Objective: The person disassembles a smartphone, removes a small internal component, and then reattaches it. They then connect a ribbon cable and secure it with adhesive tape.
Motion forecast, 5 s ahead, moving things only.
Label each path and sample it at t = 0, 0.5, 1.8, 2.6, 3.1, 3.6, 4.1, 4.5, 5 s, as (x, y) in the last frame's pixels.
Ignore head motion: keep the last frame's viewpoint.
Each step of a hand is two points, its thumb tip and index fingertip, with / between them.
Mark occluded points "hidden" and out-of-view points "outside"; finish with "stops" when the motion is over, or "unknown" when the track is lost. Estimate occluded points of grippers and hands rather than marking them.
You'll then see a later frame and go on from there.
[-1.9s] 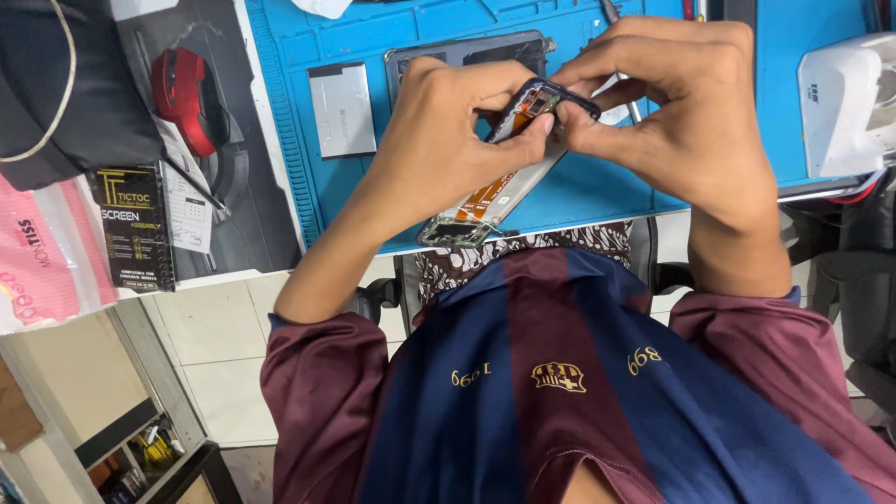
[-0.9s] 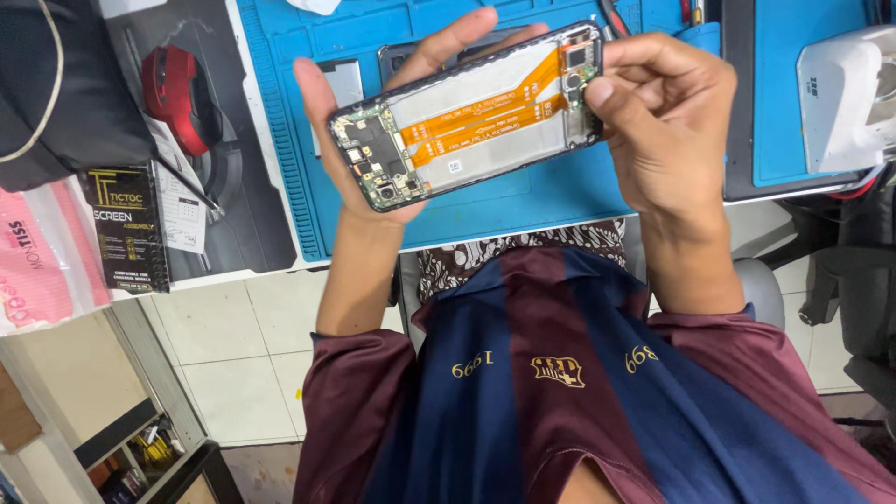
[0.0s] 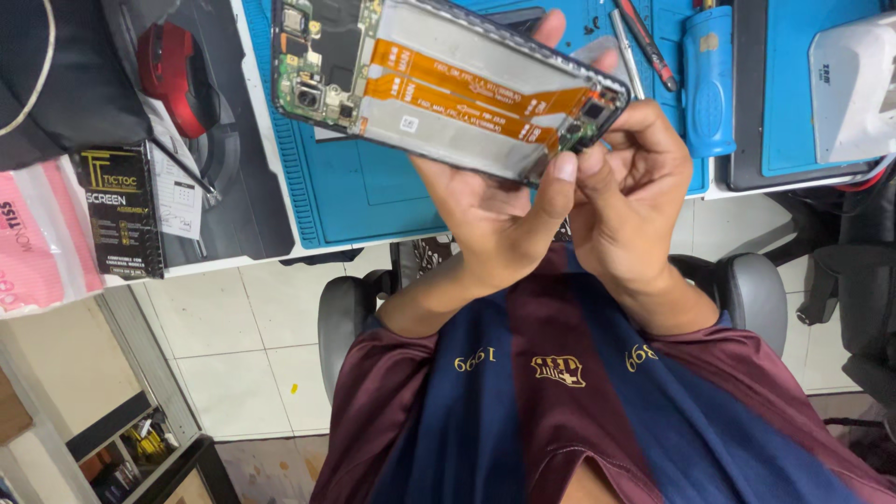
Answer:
opened smartphone with orange ribbon cables: (455, 87) (463, 109) (472, 110) (471, 104) (469, 111) (466, 95) (466, 84) (462, 107) (465, 135)
left hand: (568, 160)/(450, 54) (588, 175)/(541, 76) (587, 174)/(540, 71) (582, 172)/(519, 64) (583, 167)/(525, 63) (571, 153)/(494, 65) (572, 148)/(476, 54) (580, 154)/(504, 58) (588, 163)/(541, 83)
right hand: (588, 150)/(595, 136) (599, 173)/(611, 154) (609, 172)/(625, 142) (595, 174)/(641, 123) (584, 160)/(647, 124) (586, 150)/(606, 131) (579, 146)/(603, 130) (602, 150)/(629, 109) (596, 154)/(626, 117)

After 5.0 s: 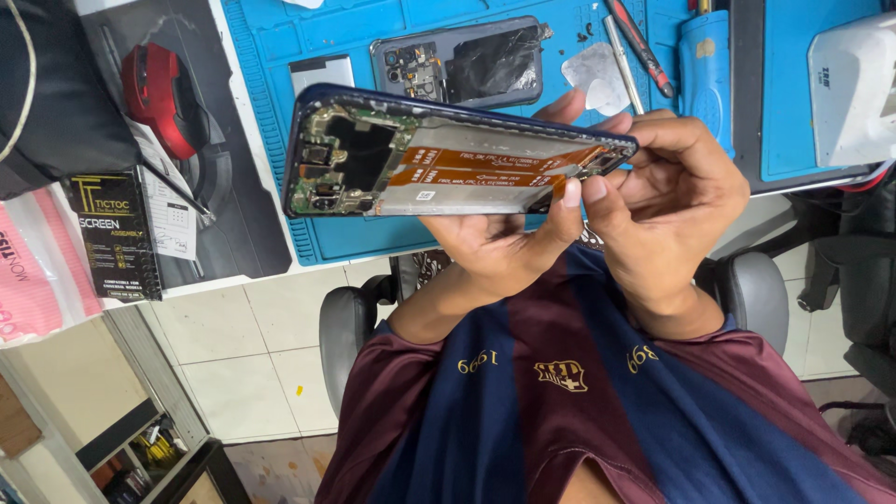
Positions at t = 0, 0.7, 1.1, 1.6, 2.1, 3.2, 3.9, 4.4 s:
opened smartphone with orange ribbon cables: (459, 158) (460, 150) (458, 139) (462, 115) (482, 91) (528, 55) (533, 45) (546, 44)
left hand: (586, 186)/(536, 106) (576, 187)/(461, 105) (575, 183)/(495, 88) (575, 178)/(498, 86) (590, 170)/(507, 60) (596, 170)/(517, 80) (596, 170)/(518, 58) (595, 168)/(528, 57)
right hand: (594, 176)/(625, 136) (587, 161)/(615, 134) (588, 171)/(617, 135) (590, 161)/(616, 124) (597, 149)/(617, 126) (620, 141)/(642, 117) (619, 149)/(625, 125) (617, 152)/(625, 125)

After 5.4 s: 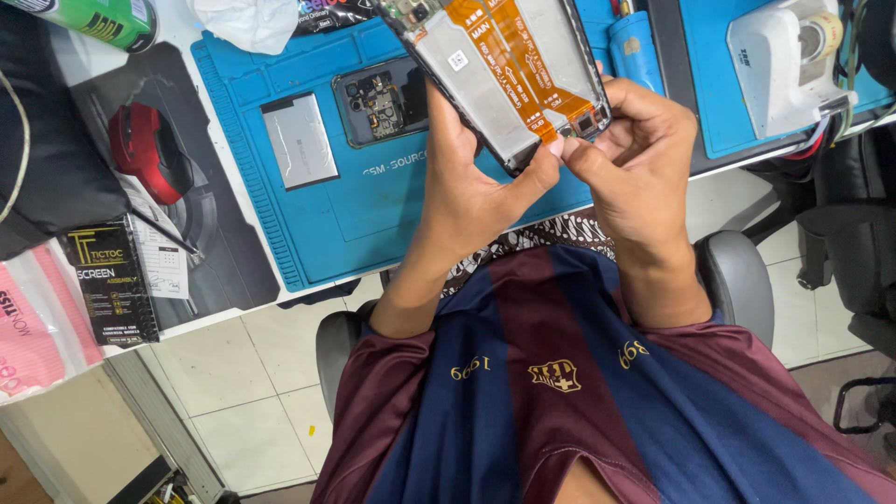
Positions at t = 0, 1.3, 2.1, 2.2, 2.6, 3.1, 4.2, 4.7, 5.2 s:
opened smartphone with orange ribbon cables: (497, 45) (510, 55) (503, 60) (503, 60) (505, 61) (496, 84) (573, 202) (423, 83) (384, 156)
left hand: (555, 148)/(477, 55) (558, 163)/(484, 61) (554, 162)/(472, 53) (545, 170)/(472, 60) (558, 164)/(483, 64) (562, 157)/(525, 111) (573, 154)/(530, 136) (537, 138)/(478, 76) (475, 166)/(358, 126)
right hand: (558, 137)/(565, 110) (575, 137)/(580, 121) (596, 130)/(579, 105) (596, 133)/(578, 105) (589, 139)/(586, 109) (590, 120)/(607, 106) (595, 95)/(602, 93) (652, 228)/(640, 262) (643, 412)/(627, 415)

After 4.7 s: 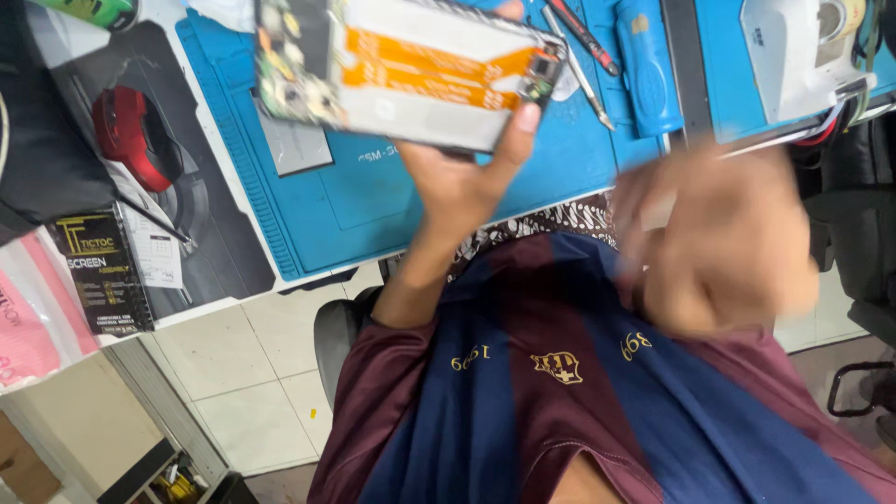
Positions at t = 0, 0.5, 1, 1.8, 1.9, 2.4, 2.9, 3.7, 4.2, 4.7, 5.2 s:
opened smartphone with orange ribbon cables: (409, 67) (373, 144) (344, 203) (378, 158) (378, 138) (407, 102) (415, 135) (491, 184) (505, 185) (503, 193) (512, 194)
small black phone module with white wire: hidden hidden hidden (515, 283) (545, 284) (542, 114) (547, 52) (548, 109) (512, 113) stops
left hand: (528, 123)/(466, 59) (466, 153)/(346, 114) (369, 234)/(290, 163) (313, 208)/(336, 119) (309, 191)/(347, 109) (387, 159)/(412, 91) (431, 198)/(393, 76) (469, 170)/(473, 102) (508, 155)/(480, 98) (498, 155)/(494, 105) (491, 147)/(467, 117)
right hand: (640, 215)/(627, 249) (636, 402)/(620, 404) (449, 200)/(439, 172) (528, 316)/(503, 273) (547, 316)/(518, 264) (546, 126)/(539, 85) (545, 70)/(550, 41) (531, 111)/(526, 88) (532, 127)/(519, 111) (531, 138)/(532, 118) (526, 137)/(527, 116)

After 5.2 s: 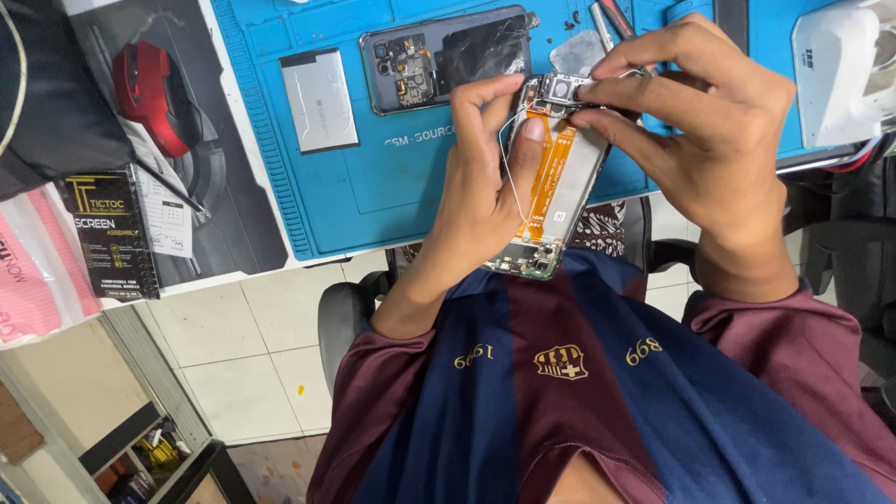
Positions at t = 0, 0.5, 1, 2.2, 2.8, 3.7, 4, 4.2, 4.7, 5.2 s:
small black phone module with white wire: (577, 92) (590, 91) (598, 88) (596, 98) (596, 99) (588, 92) (590, 95) (590, 97) stops
left hand: (538, 123)/(514, 86) (530, 117)/(516, 87) (536, 112)/(527, 94) (544, 114)/(505, 75) (534, 107)/(511, 73) (557, 131)/(525, 68) (554, 125)/(526, 81) (554, 128)/(529, 85) (567, 136)/(534, 84) (564, 137)/(535, 92)
right hand: (583, 116)/(594, 91) (591, 110)/(606, 64) (609, 109)/(622, 66) (596, 115)/(619, 79) (597, 118)/(615, 75) (589, 115)/(608, 85) (582, 119)/(609, 89) (587, 120)/(614, 87) (589, 123)/(621, 85) (584, 130)/(590, 68)

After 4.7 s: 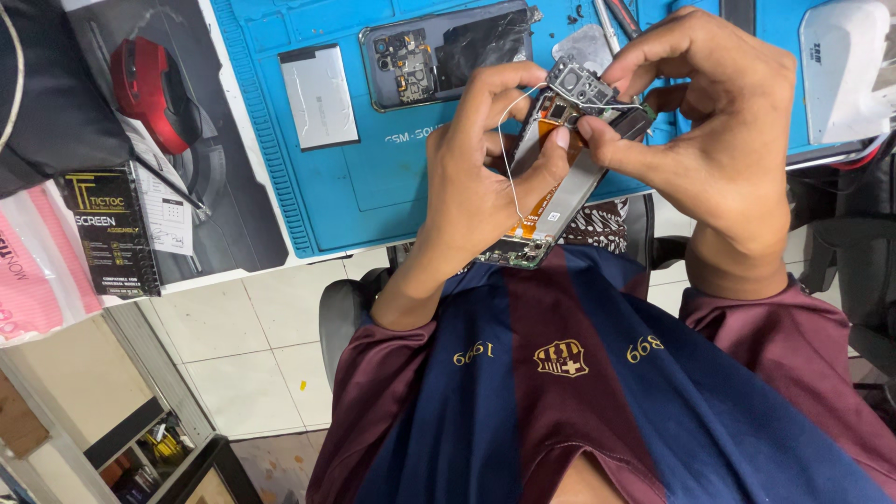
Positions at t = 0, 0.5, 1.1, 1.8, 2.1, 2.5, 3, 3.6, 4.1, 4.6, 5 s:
opened smartphone with orange ribbon cables: (552, 179) (551, 180) (551, 180) (553, 183) (553, 186) (558, 193) (560, 185) (563, 192) (563, 192) (565, 201) (566, 201)
small black phone module with white wire: (594, 95) (590, 99) (591, 103) (588, 106) (585, 111) (595, 101) (600, 101) (604, 108) (599, 115) (592, 124) (601, 124)
left hand: (566, 133)/(532, 79) (563, 133)/(532, 87) (567, 136)/(538, 85) (566, 136)/(539, 87) (568, 131)/(545, 89) (557, 132)/(553, 75) (565, 114)/(564, 68) (560, 135)/(562, 85) (556, 130)/(559, 82) (555, 132)/(562, 90) (567, 135)/(566, 98)
right hand: (588, 119)/(621, 81) (583, 127)/(588, 63) (581, 131)/(596, 68) (582, 135)/(594, 74) (581, 137)/(589, 79) (589, 128)/(601, 78) (588, 130)/(607, 90) (598, 138)/(607, 90) (594, 137)/(605, 102) (594, 154)/(607, 110) (598, 155)/(609, 115)

